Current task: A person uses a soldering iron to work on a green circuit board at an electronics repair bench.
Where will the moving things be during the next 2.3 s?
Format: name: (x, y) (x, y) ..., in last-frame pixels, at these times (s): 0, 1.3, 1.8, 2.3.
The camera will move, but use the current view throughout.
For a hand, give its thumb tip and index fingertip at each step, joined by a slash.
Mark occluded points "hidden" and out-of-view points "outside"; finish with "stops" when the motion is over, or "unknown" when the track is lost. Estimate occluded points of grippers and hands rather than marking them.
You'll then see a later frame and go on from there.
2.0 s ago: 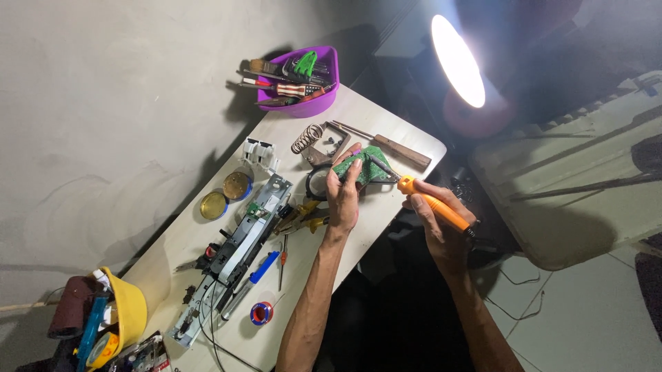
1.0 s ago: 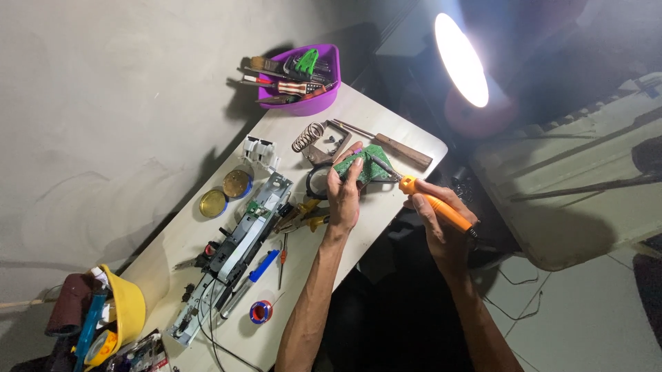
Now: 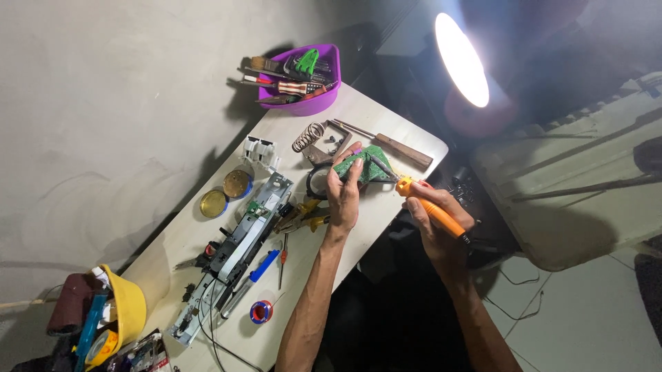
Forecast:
orange soldering iron: (420, 200) (438, 196) stops
right hand: (407, 199)/(414, 184) (437, 191)/(437, 180) (438, 192)/(438, 180) (430, 191)/(433, 179)

